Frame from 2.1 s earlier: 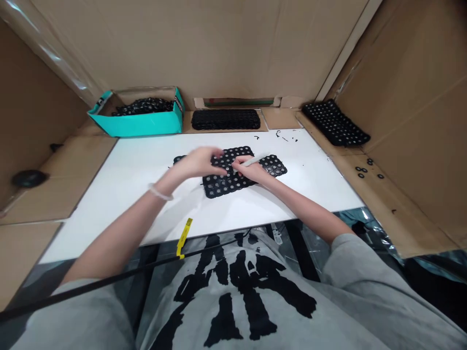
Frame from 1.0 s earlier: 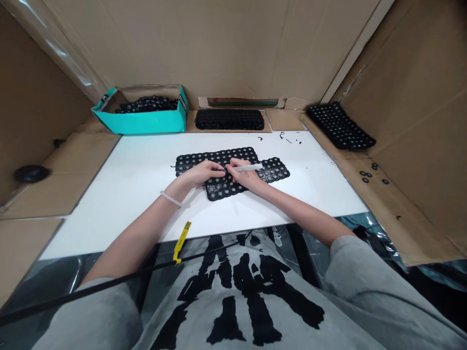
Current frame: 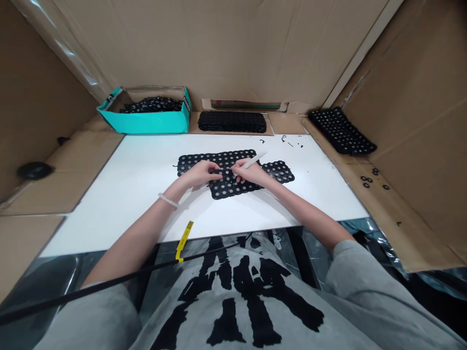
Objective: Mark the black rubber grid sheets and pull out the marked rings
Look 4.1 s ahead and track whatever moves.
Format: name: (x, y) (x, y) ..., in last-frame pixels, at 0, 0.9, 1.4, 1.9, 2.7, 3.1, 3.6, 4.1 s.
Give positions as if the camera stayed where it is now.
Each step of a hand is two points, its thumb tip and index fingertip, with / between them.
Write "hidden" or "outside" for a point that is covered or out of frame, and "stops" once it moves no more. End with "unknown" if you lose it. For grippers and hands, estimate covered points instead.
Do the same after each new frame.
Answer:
white marking pen: (250, 162) (248, 166) (243, 171) (241, 163) (240, 168) (242, 164) (238, 167) (242, 165)
left hand: (224, 178)/(221, 175) (224, 182)/(219, 175) (226, 181)/(223, 173) (217, 175)/(211, 175) (217, 175)/(210, 176) (216, 183)/(211, 175) (216, 179)/(211, 171) (214, 185)/(203, 184)
right hand: (230, 169)/(237, 175) (226, 167)/(233, 175) (224, 169)/(231, 175) (217, 164)/(225, 173) (217, 165)/(225, 173) (218, 168)/(225, 176) (217, 167)/(224, 176) (220, 169)/(227, 176)

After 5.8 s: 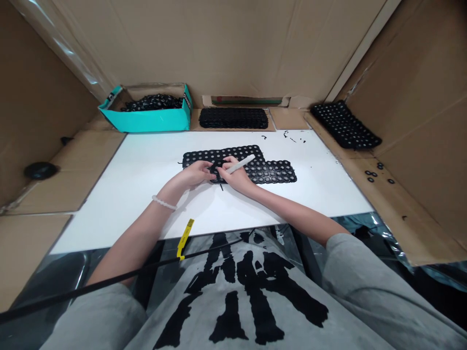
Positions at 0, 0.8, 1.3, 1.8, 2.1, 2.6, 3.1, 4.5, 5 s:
white marking pen: (239, 164) (248, 157) (247, 169) (246, 170) (247, 171) stops
left hand: (218, 179)/(214, 168) (220, 181)/(207, 177) (220, 176)/(207, 175) (221, 174)/(205, 172) (222, 179)/(208, 175) unknown
right hand: (218, 168)/(226, 177) (223, 157)/(229, 166) (227, 171)/(229, 171) (229, 172)/(230, 173) (229, 173)/(230, 175) (229, 177)/(231, 178) stops

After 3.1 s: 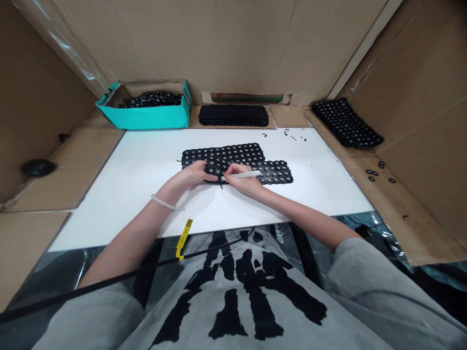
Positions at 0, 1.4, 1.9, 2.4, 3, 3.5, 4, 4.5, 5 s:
black rubber grid sheet: (247, 173) (245, 174) (244, 174) (244, 175) (239, 164) stops
white marking pen: (244, 175) (244, 174) (246, 173) (245, 172) (250, 155) (248, 162) stops
right hand: (227, 177)/(228, 179) (228, 172)/(230, 176) (227, 175)/(228, 177) (228, 174)/(229, 176) (234, 157)/(237, 158) (231, 163)/(233, 164) (229, 165)/(231, 167) stops

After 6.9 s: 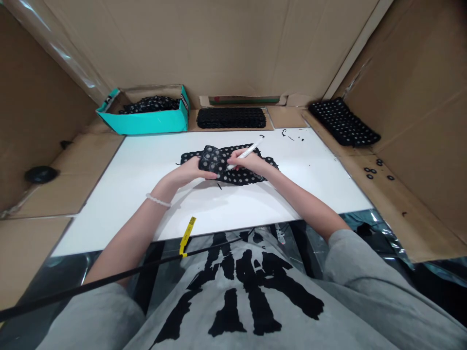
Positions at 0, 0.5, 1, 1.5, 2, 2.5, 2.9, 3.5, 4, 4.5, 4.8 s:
white marking pen: (244, 154) (251, 154) (251, 159) (248, 163) (248, 163) (248, 165) (246, 167) (247, 168) (247, 166) (242, 170) (250, 157)
left hand: (217, 178)/(217, 166) (226, 170)/(219, 178) (225, 162)/(216, 170) (224, 163)/(215, 169) (223, 162)/(213, 169) (223, 163)/(215, 169) (223, 164)/(212, 169) (221, 171)/(213, 172) (222, 171)/(216, 170) (223, 172)/(214, 173) (220, 165)/(217, 162)
right hand: (227, 162)/(233, 164) (228, 156)/(233, 161) (234, 152)/(234, 163) (231, 163)/(230, 162) (232, 162)/(232, 162) (233, 164)/(231, 163) (230, 167)/(228, 166) (229, 169)/(230, 170) (229, 167)/(231, 169) (227, 172)/(226, 174) (234, 157)/(235, 161)

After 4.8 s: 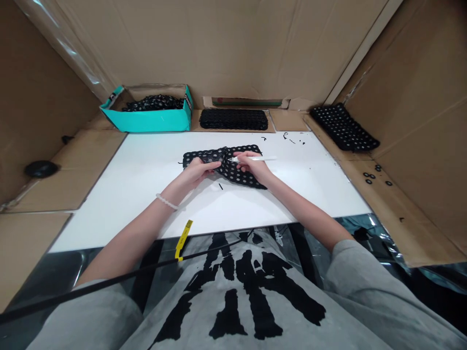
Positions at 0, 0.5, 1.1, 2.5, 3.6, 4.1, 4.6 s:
black rubber grid sheet: (231, 168) (229, 173) (228, 172) (229, 174) (225, 173) (228, 177) (228, 178)
white marking pen: (252, 158) (248, 161) (249, 163) (247, 168) (247, 159) (248, 162) (249, 163)
right hand: (236, 158)/(237, 161) (231, 162)/(232, 164) (232, 164)/(232, 167) (229, 165)/(230, 171) (229, 160)/(233, 164) stops

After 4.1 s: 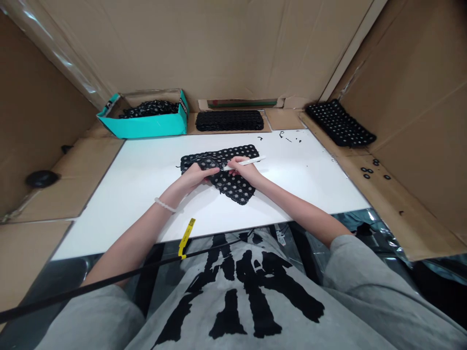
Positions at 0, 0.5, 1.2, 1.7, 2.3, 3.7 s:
white marking pen: (244, 162) (245, 164) (242, 169) (245, 166) (240, 171) (245, 166)

